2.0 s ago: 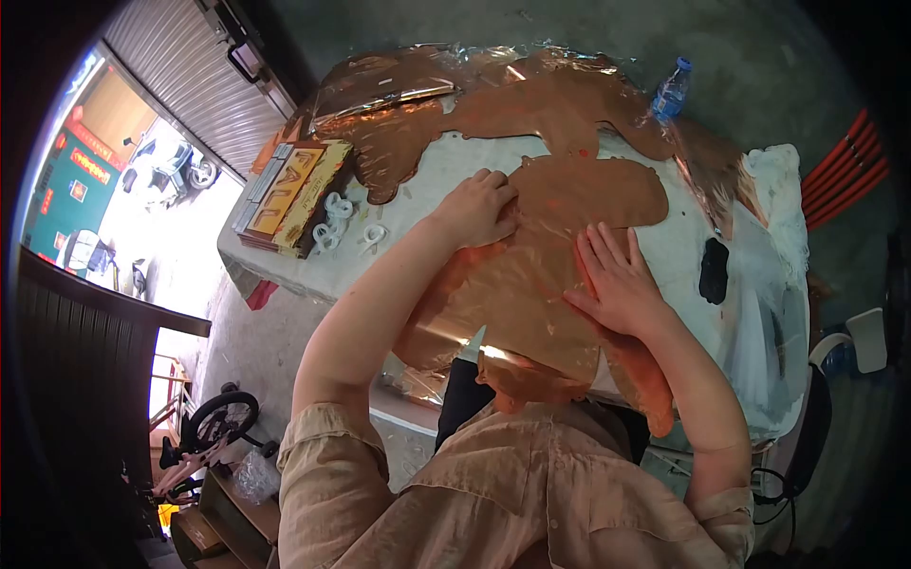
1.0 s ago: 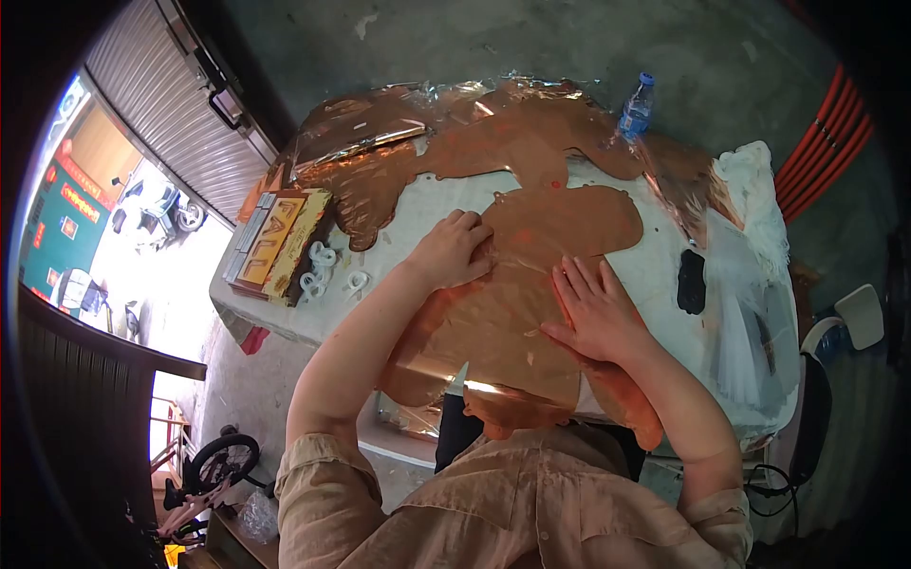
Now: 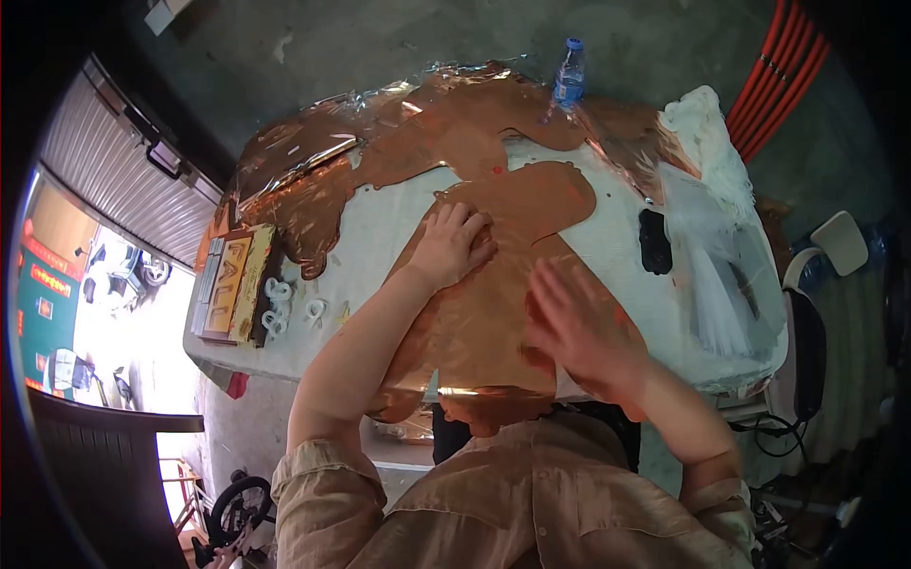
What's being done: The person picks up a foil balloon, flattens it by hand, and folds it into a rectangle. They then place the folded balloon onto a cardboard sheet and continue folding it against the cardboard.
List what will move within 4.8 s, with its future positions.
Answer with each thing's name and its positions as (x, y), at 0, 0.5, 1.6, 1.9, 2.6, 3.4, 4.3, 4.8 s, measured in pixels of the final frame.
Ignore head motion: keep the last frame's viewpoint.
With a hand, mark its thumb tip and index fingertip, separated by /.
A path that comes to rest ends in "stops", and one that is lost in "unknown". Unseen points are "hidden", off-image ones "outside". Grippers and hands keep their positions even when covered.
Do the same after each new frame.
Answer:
copper foil balloon: (498, 296) (508, 298) (501, 299) (500, 299) (491, 304) (472, 300) (462, 302) (462, 304)
left hand: (488, 247)/(488, 220) (487, 244)/(487, 221) (484, 244)/(485, 223) (485, 246)/(485, 224) (490, 249)/(485, 230) (431, 381)/(435, 363) (427, 393)/(433, 375) (427, 396)/(433, 376)
right hand: (532, 328)/(538, 270) (560, 338)/(558, 331) (561, 344)/(550, 332) (561, 343)/(551, 331) (537, 342)/(527, 315) (509, 363)/(503, 299) (496, 372)/(487, 300) unknown

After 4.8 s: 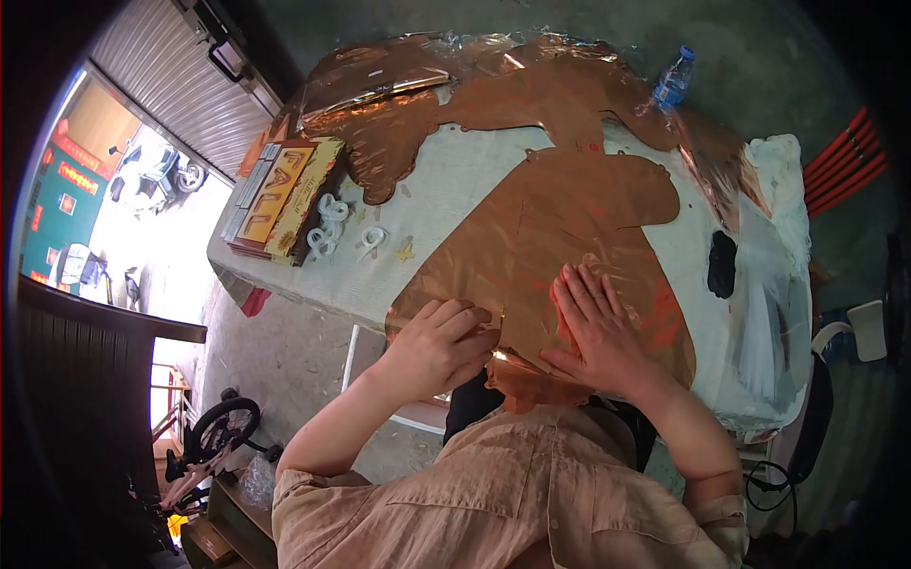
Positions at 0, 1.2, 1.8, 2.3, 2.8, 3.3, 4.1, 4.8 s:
copper foil balloon: (544, 270) (561, 259) (556, 263) (553, 266) (574, 257) (592, 261) (593, 271) (580, 260)
left hand: (482, 358)/(494, 339) (479, 362)/(500, 338) (486, 328)/(504, 315) (486, 329)/(503, 318) (529, 278)/(538, 266) (598, 223)/(608, 209) (602, 228)/(609, 205) (582, 216)/(591, 203)

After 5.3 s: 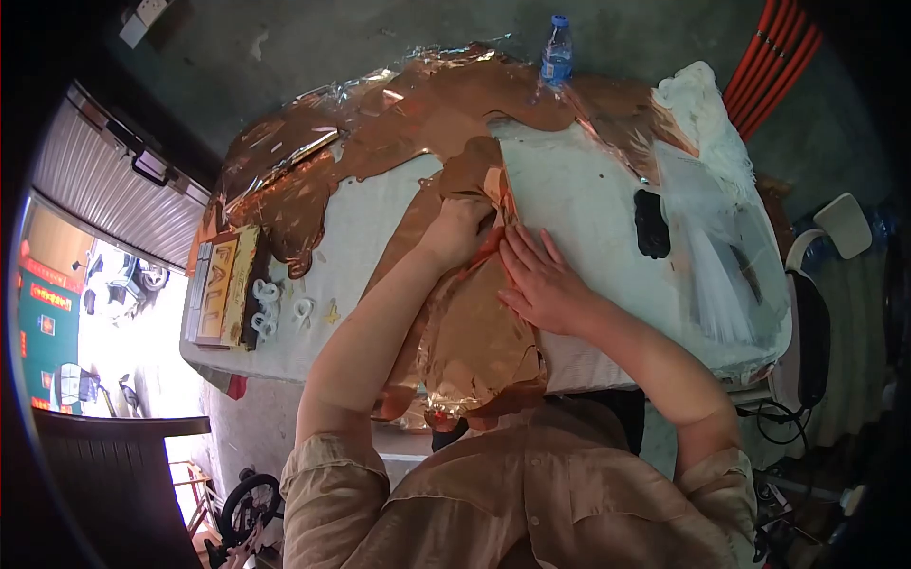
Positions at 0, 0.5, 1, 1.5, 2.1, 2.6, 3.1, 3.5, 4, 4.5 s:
copper foil balloon: (473, 296) (473, 297) (469, 292) (471, 281) (472, 278) (468, 276) (452, 296) (438, 311) (480, 289) (473, 281)
left hand: (491, 225)/(486, 222) (490, 225)/(484, 224) (480, 206)/(484, 209) (500, 202)/(507, 189) (500, 202)/(501, 179) (491, 195)/(494, 174) (373, 349)/(343, 336) (351, 377)/(337, 365) (535, 389)/(533, 369) (439, 326)/(430, 283)
right hand: (501, 294)/(505, 240) (497, 303)/(506, 245) (497, 308)/(506, 247) (498, 311)/(506, 247) (499, 296)/(507, 248) (481, 260)/(499, 206) (479, 265)/(499, 206) unknown

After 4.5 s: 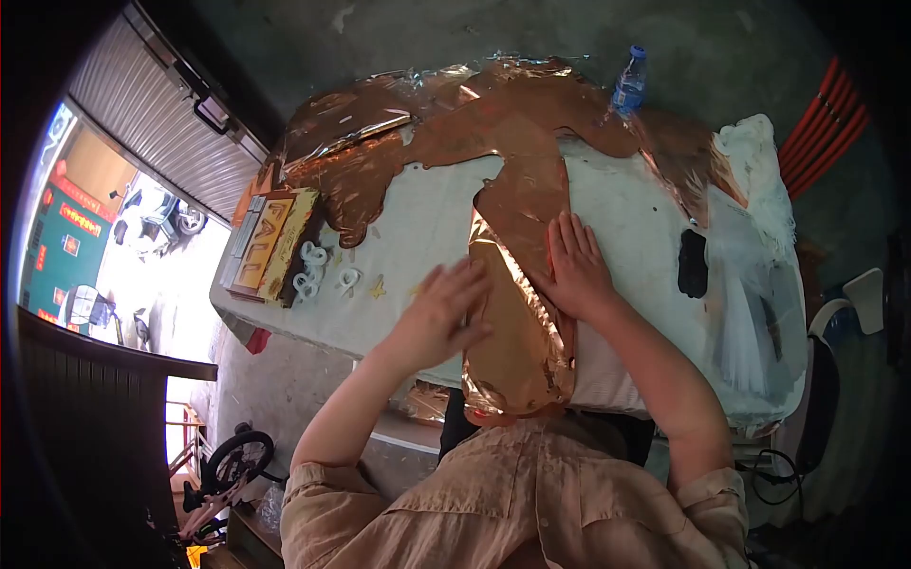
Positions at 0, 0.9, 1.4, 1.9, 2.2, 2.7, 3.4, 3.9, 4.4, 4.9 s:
copper foil balloon: (521, 284) (527, 291) (524, 305) (523, 325) (521, 325) (522, 327) (526, 321) (524, 322) (527, 300) (529, 256)
left hand: (482, 320)/(482, 277) (513, 361)/(528, 290) (456, 370)/(490, 344) (479, 360)/(496, 341) (479, 361)/(494, 345) (481, 356)/(495, 341) (481, 352)/(496, 336) (474, 353)/(495, 339) (468, 323)/(484, 314) (497, 279)/(497, 287)
right hand: (528, 268)/(556, 218) (530, 283)/(542, 232) (530, 302)/(538, 246) (531, 324)/(537, 266) (530, 324)/(538, 268) (534, 324)/(537, 267) (587, 317)/(578, 292) (583, 332)/(565, 309) (562, 340)/(551, 320) (556, 276)/(548, 267)

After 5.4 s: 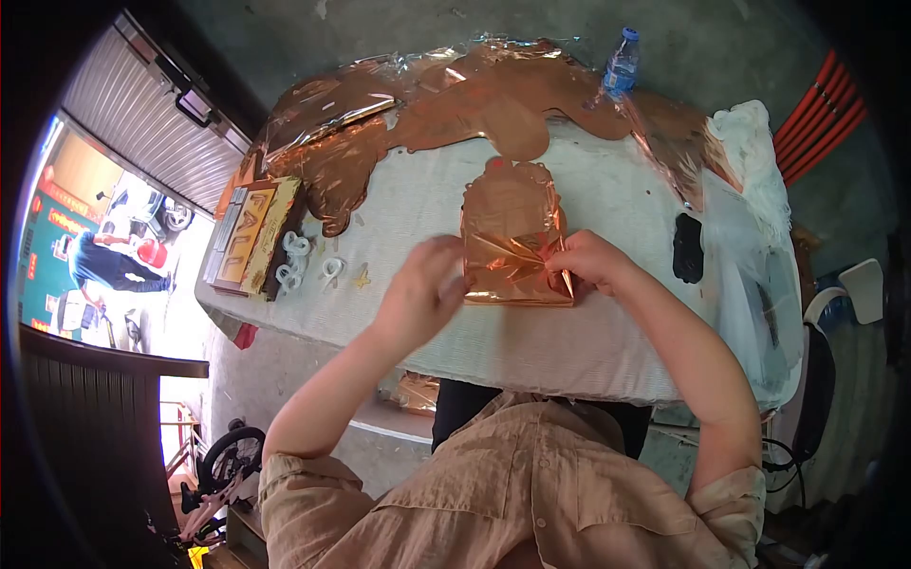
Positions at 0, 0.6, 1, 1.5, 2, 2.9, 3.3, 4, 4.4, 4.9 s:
left hand: (465, 280)/(472, 247) (484, 316)/(501, 294) (483, 315)/(498, 293) (475, 336)/(492, 295) (452, 308)/(456, 298) (452, 282)/(466, 260) (460, 275)/(476, 255) (471, 267)/(467, 220) (469, 251)/(467, 212) (482, 278)/(491, 255)
right hand: (545, 265)/(544, 271) (550, 262)/(551, 268) (532, 292)/(527, 250) (531, 300)/(527, 248) stops

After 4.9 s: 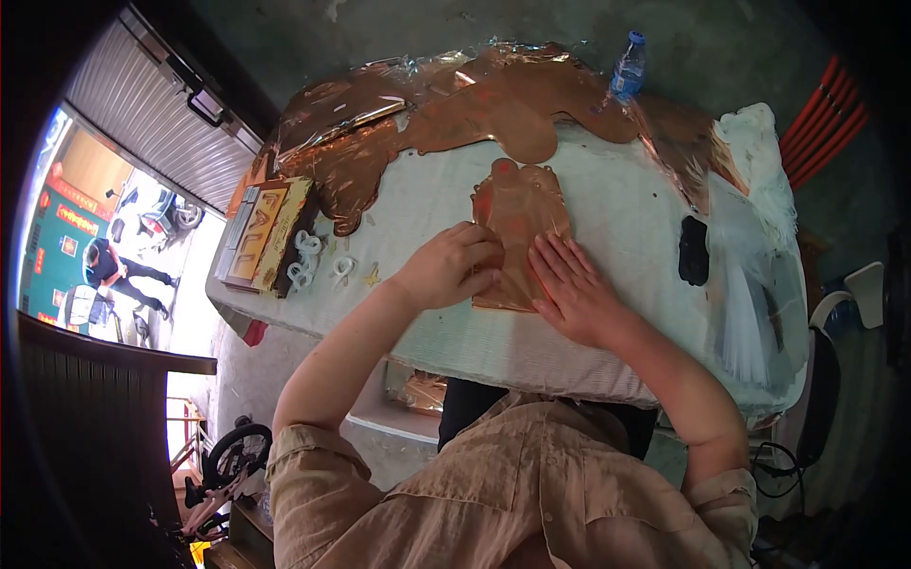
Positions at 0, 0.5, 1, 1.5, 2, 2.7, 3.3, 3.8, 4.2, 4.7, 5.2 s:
copper foil balloon: (521, 238) (521, 239) (525, 240) (523, 239) (529, 272) (542, 313) (543, 318) (529, 318) stops
left hand: (490, 278)/(499, 255) (485, 305)/(501, 249) (482, 304)/(501, 250) (481, 300)/(501, 244) (486, 250)/(478, 249) (493, 310)/(516, 280) (507, 345)/(528, 309) (496, 346)/(520, 294) (461, 287)/(474, 273) (467, 292)/(484, 279) (473, 296)/(481, 279)
right hand: (537, 301)/(536, 249) (537, 303)/(537, 248) (565, 257)/(565, 234) (546, 221)/(551, 217) (558, 248)/(558, 244) (577, 277)/(567, 265) (567, 272)/(554, 240) (529, 329)/(537, 263) (527, 330)/(522, 272) unknown

